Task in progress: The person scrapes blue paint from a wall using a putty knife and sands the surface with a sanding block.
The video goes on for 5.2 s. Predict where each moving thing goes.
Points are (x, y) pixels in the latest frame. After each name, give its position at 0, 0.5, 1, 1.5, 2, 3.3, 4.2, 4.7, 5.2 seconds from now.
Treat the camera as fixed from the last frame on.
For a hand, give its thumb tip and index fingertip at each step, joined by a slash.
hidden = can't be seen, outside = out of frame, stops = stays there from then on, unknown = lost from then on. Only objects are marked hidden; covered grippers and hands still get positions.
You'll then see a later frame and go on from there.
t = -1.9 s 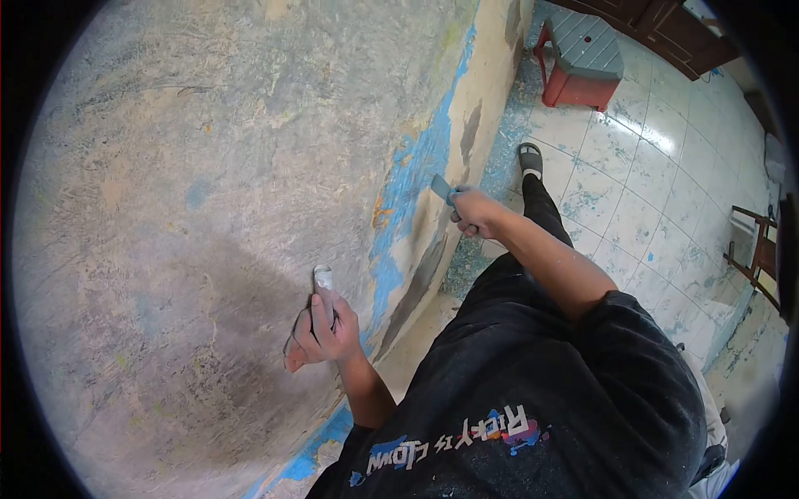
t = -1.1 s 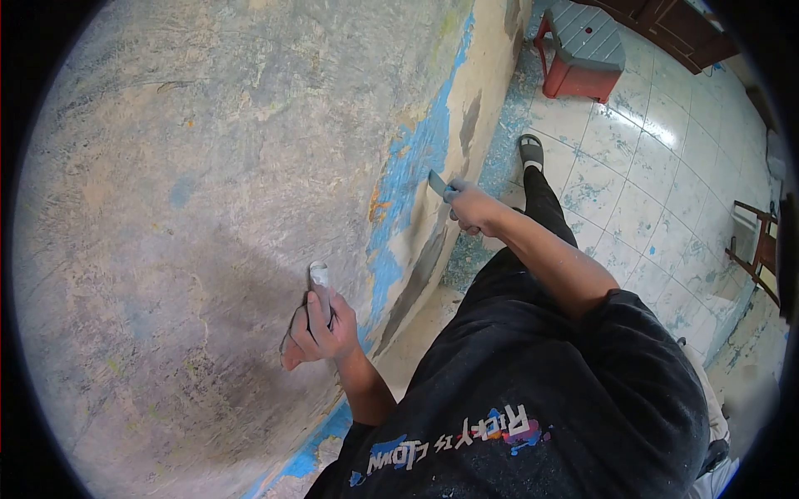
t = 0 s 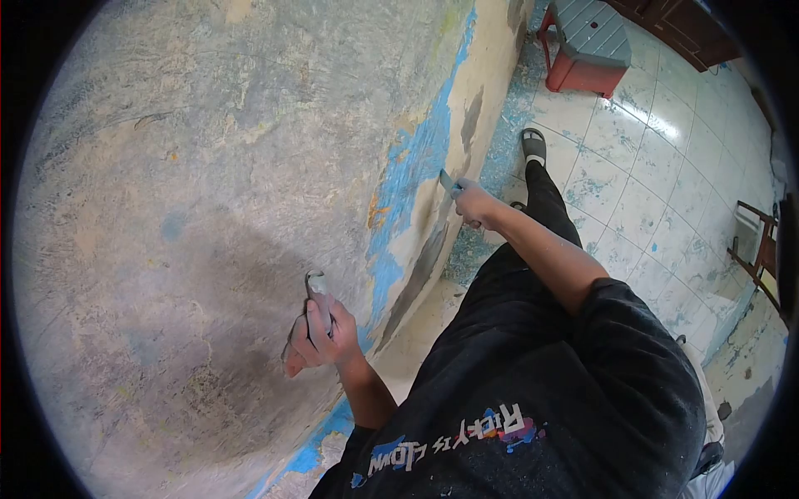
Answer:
gray-brown sanding block: (317, 299) (317, 300) (318, 299) (319, 299) (321, 299) (322, 298) (322, 297) (323, 298) (305, 324)
left hand: (322, 295)/(311, 303) (322, 292)/(314, 303) (324, 293)/(311, 302) (322, 293)/(315, 302) (323, 293)/(316, 301) (324, 291)/(319, 299) (324, 291)/(316, 301) (324, 299)/(318, 303) (305, 329)/(304, 332)
right hand: (452, 193)/(451, 195) (453, 196)/(449, 198) (454, 194)/(450, 195) (452, 198)/(449, 199) (456, 194)/(456, 198) (453, 200)/(456, 198) (452, 199)/(455, 200) (467, 199)/(466, 191) (455, 183)/(454, 176)

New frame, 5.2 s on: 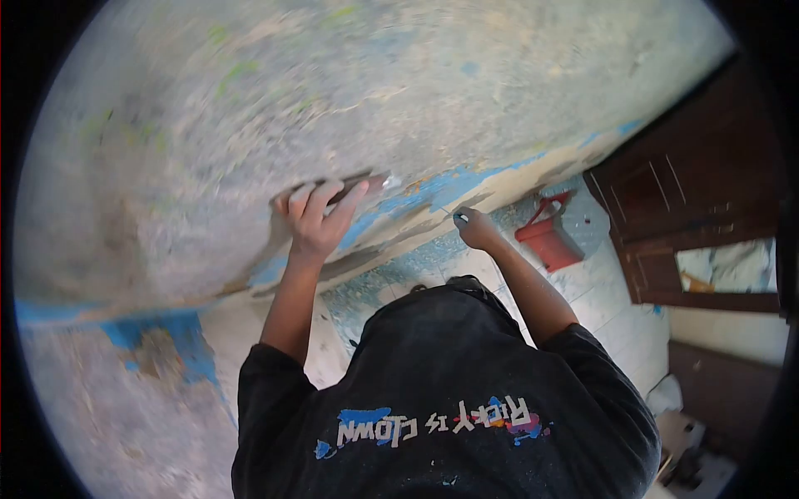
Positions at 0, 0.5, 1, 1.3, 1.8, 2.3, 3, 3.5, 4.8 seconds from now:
blue-handled putty knife: (459, 217) (450, 211) (454, 212) (455, 212) (446, 214) (455, 209) (457, 217) (452, 216) (435, 224)
gray-brown sanding block: (362, 186) (365, 187) (366, 182) (365, 184) (363, 181) (367, 180) (374, 181) (352, 202) (336, 191)
left hand: (349, 190)/(361, 189) (355, 200)/(365, 185) (361, 197)/(364, 183) (362, 197)/(362, 183) (358, 193)/(357, 181) (360, 192)/(360, 181) (369, 196)/(368, 181) (347, 216)/(348, 200) (329, 187)/(341, 192)
right hand: (458, 219)/(457, 216) (451, 212)/(452, 209) (455, 215)/(455, 212) (456, 215)/(455, 211) (448, 216)/(448, 212) (456, 214)/(455, 210) (453, 213)/(457, 218) (451, 208)/(448, 214) (439, 220)/(434, 224)

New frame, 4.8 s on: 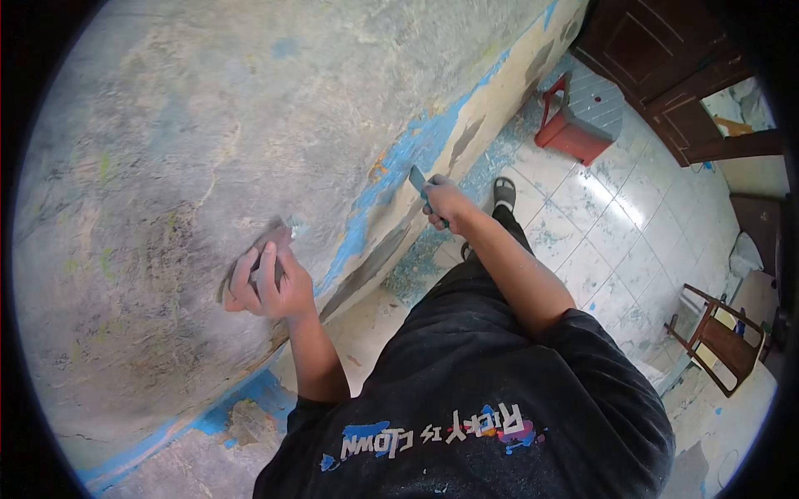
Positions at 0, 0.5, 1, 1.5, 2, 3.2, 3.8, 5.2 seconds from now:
gray-brown sanding block: (275, 246) (291, 229) (292, 225) (292, 220) stops
left hand: (269, 244)/(277, 247) (286, 226)/(286, 232) (286, 224)/(285, 229) (285, 219)/(288, 224) stops

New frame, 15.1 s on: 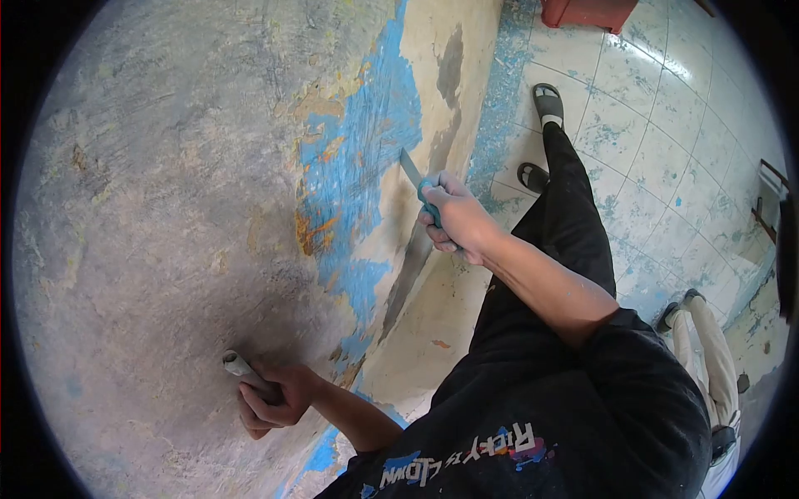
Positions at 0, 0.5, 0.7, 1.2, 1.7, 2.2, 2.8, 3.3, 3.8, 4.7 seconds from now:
blue-handled putty knife: (423, 188) (428, 182) (435, 174) (438, 169) (431, 176) (430, 175) (435, 170) (435, 170) (439, 165) (434, 153)
right hand: (425, 191)/(426, 195) (430, 179)/(430, 183) (434, 179)/(435, 182) (436, 172)/(436, 175) (432, 176)/(433, 181) (428, 177)/(430, 181) (437, 171)/(436, 174) (436, 167)/(437, 171) (440, 166)/(442, 168) (430, 155)/(430, 154)

